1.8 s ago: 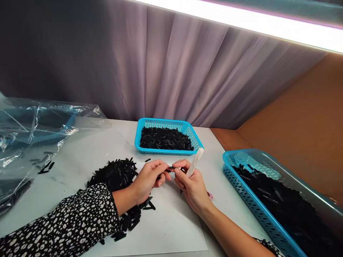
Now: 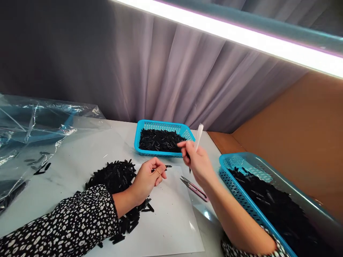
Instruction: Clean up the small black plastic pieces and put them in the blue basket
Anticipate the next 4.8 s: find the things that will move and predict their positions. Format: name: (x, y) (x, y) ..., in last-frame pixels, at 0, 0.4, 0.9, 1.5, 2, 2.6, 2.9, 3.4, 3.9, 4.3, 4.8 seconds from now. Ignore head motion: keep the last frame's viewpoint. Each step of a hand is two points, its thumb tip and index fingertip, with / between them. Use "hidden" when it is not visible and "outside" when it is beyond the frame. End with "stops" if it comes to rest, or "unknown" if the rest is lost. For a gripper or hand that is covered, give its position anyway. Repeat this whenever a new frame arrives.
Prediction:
white-handled craft knife: (197, 143) (196, 125) (222, 220) (203, 221) (200, 224) (204, 218) (206, 223) (203, 222) (220, 214) (191, 193) (192, 199)
left hand: (168, 163)/(163, 171) (169, 166)/(162, 173) (173, 172)/(168, 180) (172, 172)/(167, 180) (173, 172)/(168, 179) (172, 172)/(167, 179) (171, 171)/(167, 178) (172, 172)/(168, 179) (172, 169)/(167, 176) (171, 167)/(171, 169) (166, 163)/(165, 161)
right hand: (185, 138)/(177, 146) (186, 122)/(178, 131) (185, 185)/(187, 187) (180, 187)/(177, 189) (181, 186)/(177, 190) (187, 182)/(182, 185) (182, 187)/(180, 191) (181, 186)/(176, 186) (196, 175)/(189, 170) (181, 162)/(177, 164) (174, 168)/(170, 169)

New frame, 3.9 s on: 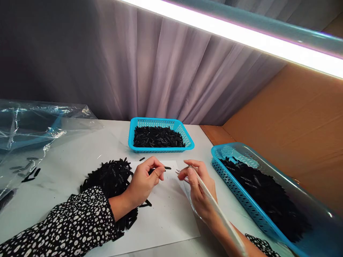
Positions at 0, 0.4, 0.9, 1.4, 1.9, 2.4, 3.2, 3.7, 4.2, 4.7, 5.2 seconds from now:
white-handled craft knife: (212, 203) (185, 186) (186, 191) (185, 191) (190, 192) (196, 182) (188, 194) (190, 192) (198, 183) (194, 187) (198, 188)
left hand: (166, 165)/(161, 172) (165, 163)/(165, 165) (159, 160)/(159, 158) (157, 156)/(157, 168) (166, 161)/(165, 162) (164, 159)/(160, 164) (161, 167)/(161, 160) (165, 161)/(160, 164) (164, 165)/(162, 161) (164, 173)/(166, 164) (165, 162)/(164, 157)
right hand: (189, 168)/(183, 165) (174, 158)/(171, 160) (167, 164)/(164, 166) (172, 165)/(169, 166) (174, 163)/(173, 171) (170, 165)/(167, 162) (169, 167)/(166, 165) (170, 165)/(167, 164) (174, 160)/(172, 166) (169, 163)/(171, 172) (172, 163)/(169, 162)

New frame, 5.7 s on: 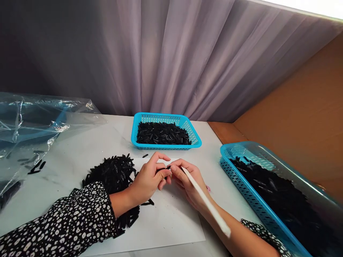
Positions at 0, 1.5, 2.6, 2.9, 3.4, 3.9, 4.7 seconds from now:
white-handled craft knife: (202, 195) (224, 183) (207, 191) (207, 191) (222, 185) (207, 187) (223, 186)
handful of black plastic pieces: (167, 168) (182, 171) (180, 168) (181, 168) (184, 173) (181, 174) (184, 174)
left hand: (171, 168)/(168, 164) (170, 162)/(164, 163) (164, 161)/(162, 154) (166, 158)/(167, 158) (167, 161)/(166, 159) (168, 164)/(167, 165) (164, 160)/(162, 149)
right hand: (171, 164)/(170, 170) (182, 159)/(181, 167) (175, 161)/(174, 166) (174, 163)/(172, 160) (180, 158)/(180, 169) (173, 162)/(175, 171) (181, 159)/(179, 170)

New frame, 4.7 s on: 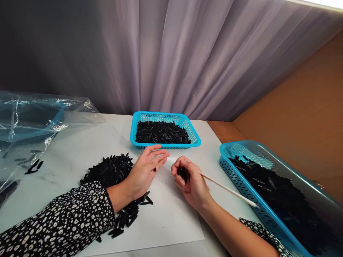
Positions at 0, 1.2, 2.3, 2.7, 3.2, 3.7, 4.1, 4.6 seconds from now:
white-handled craft knife: (222, 186) (202, 196) (210, 187) (203, 198) (205, 194) (210, 190) (217, 186) (198, 202)
handful of black plastic pieces: (183, 173) (179, 170) (182, 172) (182, 169) (179, 167) (181, 167) (183, 170) (179, 169)
handful of black plastic pieces: hidden hidden hidden hidden hidden (136, 173) (152, 169) (158, 173)
left hand: (163, 159)/(161, 148) (160, 167)/(165, 159) (168, 159)/(163, 160) (168, 159)/(163, 162) (134, 176)/(142, 170) (128, 179)/(135, 182) (159, 163)/(159, 165) (173, 164)/(165, 171)
right hand: (180, 158)/(178, 169) (172, 161)/(169, 161) (177, 157)/(173, 162) (170, 163)/(168, 159) (173, 159)/(173, 164) (176, 158)/(174, 163) (179, 157)/(178, 164) (167, 164)/(163, 163)

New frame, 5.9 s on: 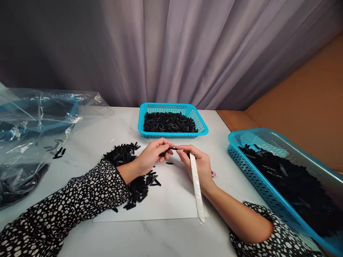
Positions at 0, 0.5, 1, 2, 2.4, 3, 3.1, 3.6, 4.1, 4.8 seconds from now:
white-handled craft knife: (196, 184) (204, 178) (230, 171) (214, 169) (205, 180) (207, 177) (207, 177) (216, 171) (209, 175) (209, 181)
handful of black plastic pieces: (163, 153) (164, 148) (162, 147) (163, 149) (162, 148) (162, 145) (161, 145) (161, 147) (162, 148) (160, 143)
left hand: (171, 146)/(172, 148) (172, 145)/(175, 143) (174, 145)/(167, 146) (175, 150)/(169, 151) (175, 148)/(169, 150) (171, 145)/(173, 140) (171, 145)/(171, 141) (172, 149)/(169, 143) (172, 150)/(172, 146) (170, 141)/(166, 141)
right hand: (177, 151)/(174, 148) (180, 146)/(177, 150) (187, 142)/(185, 150) (185, 142)/(178, 150) (176, 150)/(172, 148) (180, 146)/(179, 153) (180, 146)/(179, 153) (181, 144)/(180, 151) (178, 149)/(179, 149) (179, 148)/(180, 155)

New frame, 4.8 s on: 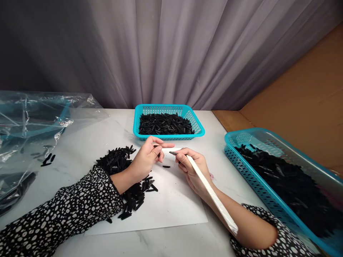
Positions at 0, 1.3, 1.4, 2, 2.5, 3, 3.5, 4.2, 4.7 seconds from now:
white-handled craft knife: (208, 188) (174, 121) (174, 122) (209, 153) (219, 166) (210, 195) (208, 196) (233, 183) (181, 125)
handful of black plastic pieces: (182, 158) (167, 117) hidden hidden hidden hidden hidden hidden hidden
handful of black plastic pieces: (156, 148) (157, 151) (158, 151) (159, 152) (160, 153) (163, 157) (163, 157) (163, 154) (157, 152)
left hand: (166, 145)/(163, 144) (167, 148)/(165, 149) (167, 149)/(165, 149) (168, 150)/(163, 150) (169, 151)/(166, 153) (171, 155)/(169, 157) (172, 155)/(171, 158) (173, 153)/(169, 154) (170, 148)/(161, 152)
right hand: (176, 153)/(177, 159) (158, 107)/(163, 116) (156, 107)/(159, 117) (172, 157)/(186, 166) (185, 155)/(181, 157) (183, 166)/(178, 167) (182, 165)/(176, 168) (193, 158)/(189, 161) (176, 126)/(177, 127)

